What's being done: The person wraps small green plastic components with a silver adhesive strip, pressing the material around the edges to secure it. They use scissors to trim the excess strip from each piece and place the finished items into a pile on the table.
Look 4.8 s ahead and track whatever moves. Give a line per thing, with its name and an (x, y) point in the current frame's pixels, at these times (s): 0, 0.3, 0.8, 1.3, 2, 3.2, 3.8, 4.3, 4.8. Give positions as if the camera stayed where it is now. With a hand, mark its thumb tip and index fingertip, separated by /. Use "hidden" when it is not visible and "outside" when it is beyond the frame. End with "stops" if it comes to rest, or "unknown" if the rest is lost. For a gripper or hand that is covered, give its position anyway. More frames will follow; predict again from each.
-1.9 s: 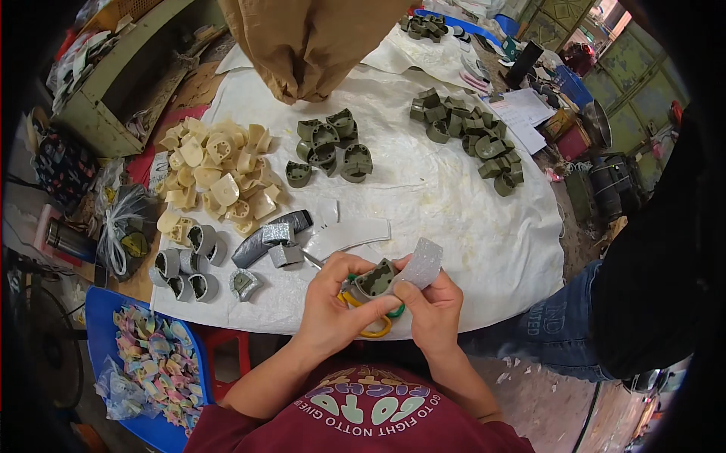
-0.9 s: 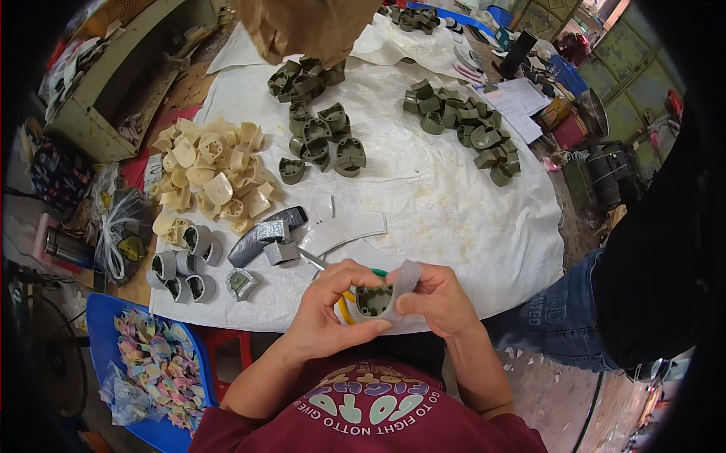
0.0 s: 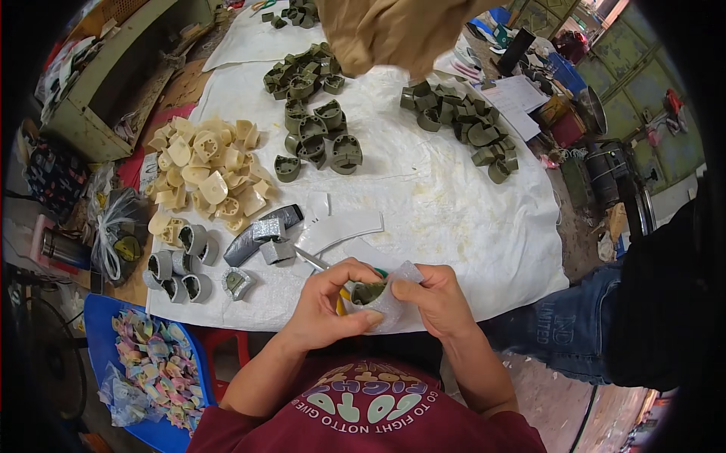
green plastic component: (370, 297) (363, 289) (371, 279) (370, 285) (309, 292) (376, 332) (396, 339) (406, 307) (404, 304)
silver adhesive strip: (392, 292) (389, 283) (386, 285) (379, 284) (309, 290) (377, 333) (399, 340) (412, 305) (409, 301)
green and yellow scissors: (338, 283) (338, 283) (338, 283) (338, 283) (342, 282) (422, 344) (483, 332) (511, 269) (511, 269)
left hand: (375, 319)/(378, 286) (370, 314)/(373, 278) (376, 302)/(373, 268) (373, 310)/(377, 262) (313, 296)/(318, 276) (383, 334)/(393, 328) (397, 354)/(405, 343) (402, 328)/(416, 279) (393, 321)/(413, 284)
right hand: (392, 288)/(383, 283) (385, 288)/(376, 283) (388, 283)/(391, 274) (380, 304)/(386, 291) (377, 319)/(377, 283) (435, 385)/(432, 345) (480, 348)/(485, 334) (414, 327)/(421, 314) (408, 315)/(417, 313)

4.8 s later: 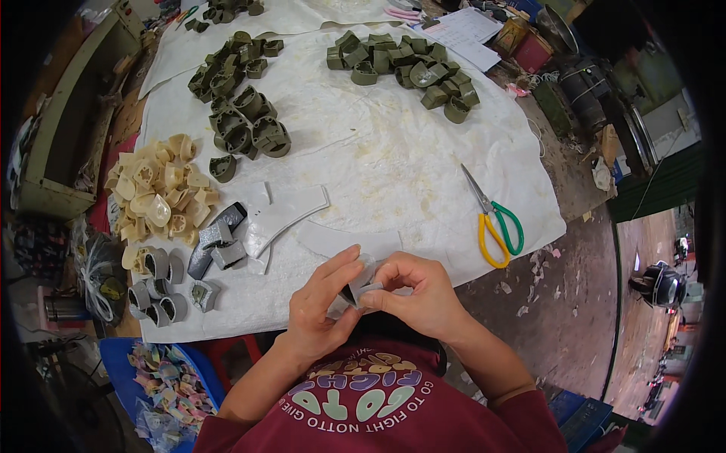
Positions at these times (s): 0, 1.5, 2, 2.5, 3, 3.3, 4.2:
green plastic component: (360, 285) (339, 232) (361, 243) (363, 240) (366, 255) (359, 253) (353, 254)
silver adhesive strip: (365, 281) (339, 232) (353, 254) (348, 247) (359, 256) (354, 255) (349, 256)
left hand: (357, 304)/(361, 262) (343, 252)/(343, 214) (363, 262)/(357, 204) (365, 273)/(343, 206) (375, 283)/(349, 220) (368, 281)/(336, 213) (361, 279)/(318, 201)
right hand: (367, 297)/(377, 292) (357, 242)/(350, 213) (376, 216)/(346, 208) (353, 247)/(340, 219) (371, 230)/(347, 227) (362, 239)/(344, 217) (357, 253)/(342, 213)

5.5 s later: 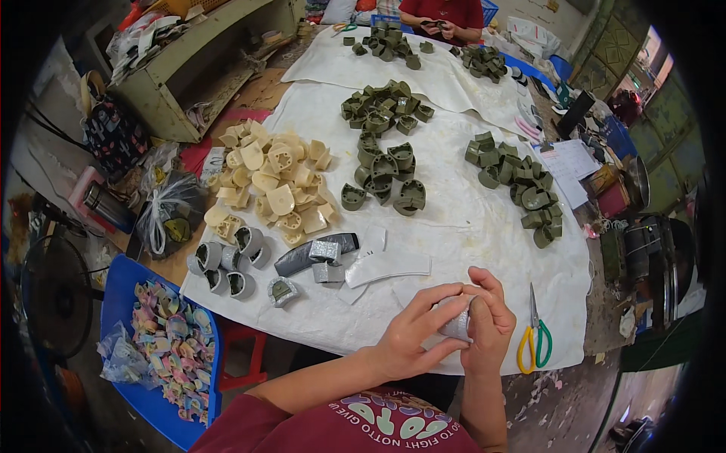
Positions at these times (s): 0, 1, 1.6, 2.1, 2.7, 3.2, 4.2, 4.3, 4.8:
green plastic component: (457, 318) (445, 314) (433, 302) (429, 303) (218, 265) (227, 275) stops
silver adhesive strip: (454, 319) (445, 324) (433, 308) (428, 311) (218, 265) (230, 275) stops
silver adhesive strip: hidden hidden hidden hidden (427, 312) (419, 304) (453, 325) (450, 320) (446, 318)
left hand: (460, 343)/(466, 293) (428, 316)/(434, 262) (433, 283)/(434, 256) (428, 282)/(437, 262) (243, 273)/(235, 252) (239, 272)/(207, 244) (432, 326)/(433, 324) stops
right hand: (474, 301)/(469, 286) (429, 336)/(443, 287) (445, 300)/(435, 277) (438, 304)/(434, 276) (468, 304)/(472, 289) (425, 323)/(430, 320) (461, 348)/(462, 343) (447, 340)/(449, 337) (440, 335)/(444, 331)

